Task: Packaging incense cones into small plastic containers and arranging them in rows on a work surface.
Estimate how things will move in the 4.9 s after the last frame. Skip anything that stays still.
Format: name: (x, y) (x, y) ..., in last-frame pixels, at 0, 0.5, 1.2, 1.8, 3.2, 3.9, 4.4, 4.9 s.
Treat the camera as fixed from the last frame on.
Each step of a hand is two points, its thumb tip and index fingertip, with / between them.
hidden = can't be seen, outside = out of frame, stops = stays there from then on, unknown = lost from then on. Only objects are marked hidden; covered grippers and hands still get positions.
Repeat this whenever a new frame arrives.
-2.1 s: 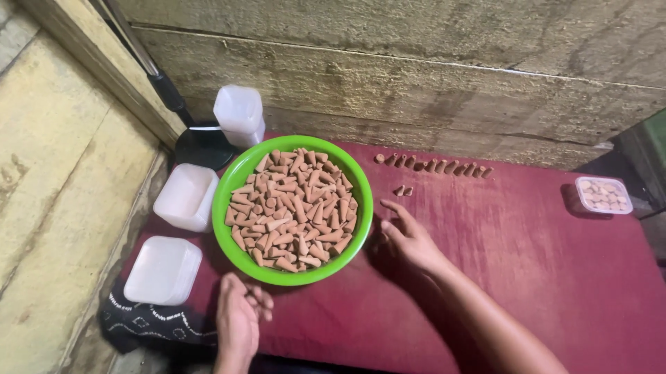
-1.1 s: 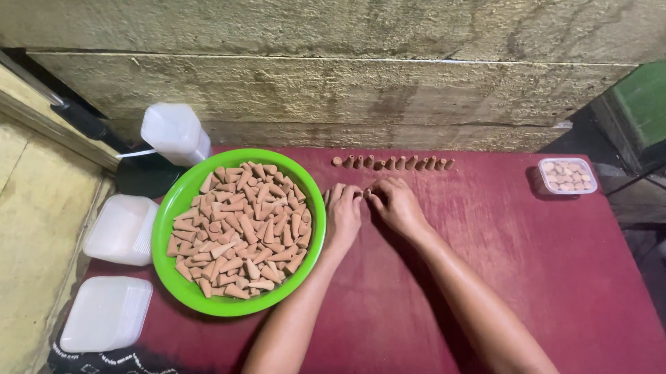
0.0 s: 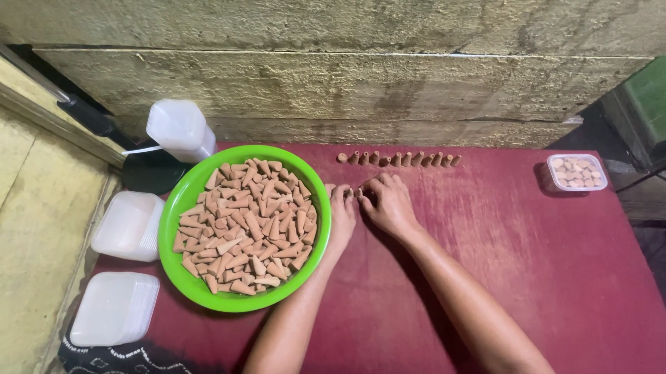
small brown incense cone: hidden hidden hidden hidden (246, 260) (363, 187) hidden hidden
small brown incense cone: hidden hidden hidden hidden (330, 238) (395, 188) (378, 189) (377, 190)
left hand: (349, 198)/(348, 190) (347, 216)/(331, 180) (224, 316)/(230, 310) (225, 248)/(226, 229) (237, 264)/(243, 259) (366, 190)/(364, 187) (366, 191)/(372, 167) (369, 197)/(369, 183)
right hand: (363, 199)/(365, 191) (371, 202)/(371, 194) (340, 220)/(334, 215) (285, 199)/(286, 194) (333, 240)/(330, 234) (394, 197)/(396, 190) (379, 196)/(380, 188) (376, 196)/(377, 186)

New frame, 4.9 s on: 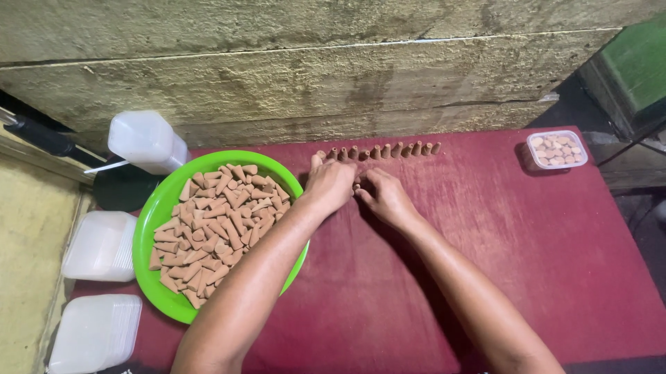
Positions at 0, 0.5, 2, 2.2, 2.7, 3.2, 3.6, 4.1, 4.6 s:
left hand: (352, 193)/(351, 179) (351, 186)/(353, 170) (340, 200)/(341, 182) (299, 208)/(295, 202) (156, 262)/(161, 251) (173, 265)/(173, 241) (167, 267)/(164, 240) (186, 262)/(189, 242) (188, 206)/(182, 195)
right hand: (357, 192)/(357, 182) (358, 193)/(357, 183) (384, 192)/(382, 179) (372, 198)/(369, 195) (250, 235)/(248, 206) (229, 267)/(225, 241) (211, 251)/(196, 235) (249, 210)/(246, 203) (245, 234)/(242, 228)

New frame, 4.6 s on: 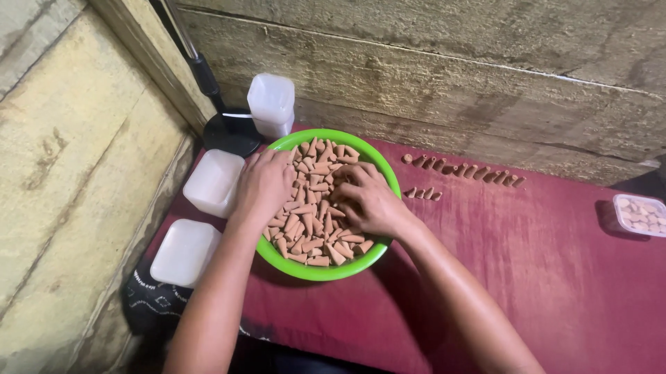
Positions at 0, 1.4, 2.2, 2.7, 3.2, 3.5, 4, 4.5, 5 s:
small brown incense cone: hidden (346, 205) (455, 194) (451, 192) (448, 196) stops
small brown incense cone: hidden (404, 223) (508, 217) (479, 198) (462, 197) (459, 197) stops
left hand: (291, 170)/(288, 159) (344, 218)/(348, 192) (455, 197)/(457, 192) (452, 196)/(451, 195) (445, 199)/(443, 198) (444, 199)/(443, 197) (446, 199)/(442, 199) (442, 199)/(447, 190) (390, 199)/(380, 203)
right hand: (341, 207)/(339, 202) (399, 224)/(392, 217) (502, 220)/(502, 204) (471, 206)/(474, 198) (456, 205)/(458, 197) (453, 205)/(456, 197) (451, 206)/(453, 196) (459, 206)/(463, 196) (474, 199)/(470, 197)

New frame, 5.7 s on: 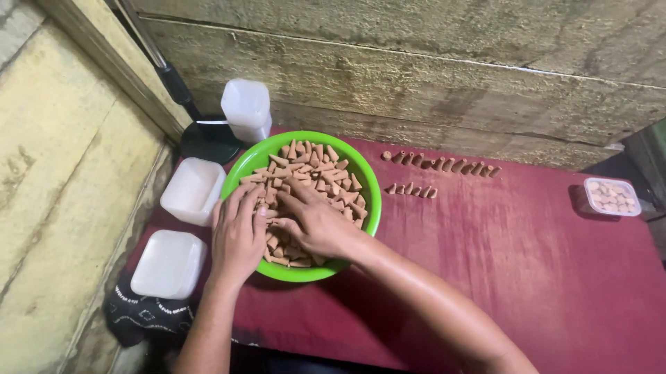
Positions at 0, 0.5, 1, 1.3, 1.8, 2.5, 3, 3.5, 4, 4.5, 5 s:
small brown incense cone: hidden hidden hidden (263, 201) (266, 192) (363, 223) (395, 223) (402, 226) (459, 195) (452, 193) (450, 192)
small brown incense cone: hidden hidden (320, 194) (345, 177) (343, 174) (438, 248) (471, 256) (474, 253) (493, 207) (461, 196) (455, 194)
left hand: (262, 205)/(263, 187) (259, 219)/(275, 204) (273, 226)/(278, 209) (257, 201)/(259, 192) (255, 197)/(255, 191) (359, 227)/(359, 209) (393, 231)/(397, 221) (402, 229)/(405, 221) (456, 199)/(457, 193) (451, 196)/(451, 193) (448, 196)/(448, 192)
right hand: (278, 223)/(275, 193) (299, 212)/(294, 201) (321, 206)/(324, 199) (339, 182)/(341, 179) (340, 178)/(337, 163) (437, 251)/(430, 245) (469, 257)/(463, 251) (473, 255)/(467, 249) (490, 217)/(493, 208) (459, 202)/(463, 194) (455, 200)/(456, 192)

